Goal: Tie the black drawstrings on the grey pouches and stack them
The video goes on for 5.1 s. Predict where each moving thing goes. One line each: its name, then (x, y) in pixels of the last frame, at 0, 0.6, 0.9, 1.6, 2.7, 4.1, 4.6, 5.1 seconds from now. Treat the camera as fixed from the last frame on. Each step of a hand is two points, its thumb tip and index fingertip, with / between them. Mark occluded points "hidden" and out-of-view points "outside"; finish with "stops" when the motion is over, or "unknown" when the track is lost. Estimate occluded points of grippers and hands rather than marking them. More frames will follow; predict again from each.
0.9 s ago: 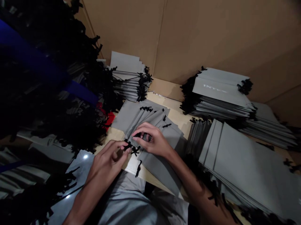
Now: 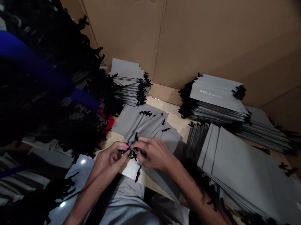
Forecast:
black drawstring: (130, 149) (129, 151) (129, 151) (129, 152) (129, 154) (130, 156) (130, 158) (131, 155)
left hand: (129, 151)/(126, 149) (131, 150)/(127, 147) (131, 152)/(129, 149) (129, 153)/(128, 149) (129, 155)/(128, 153) (127, 157)/(124, 151) (128, 158)/(118, 160) (128, 158)/(130, 156)
right hand: (139, 152)/(130, 149) (132, 152)/(128, 149) (132, 153)/(129, 150) (133, 154)/(127, 152) (131, 155)/(130, 154) (135, 157)/(131, 155) (135, 159)/(132, 158) (136, 154)/(132, 153)

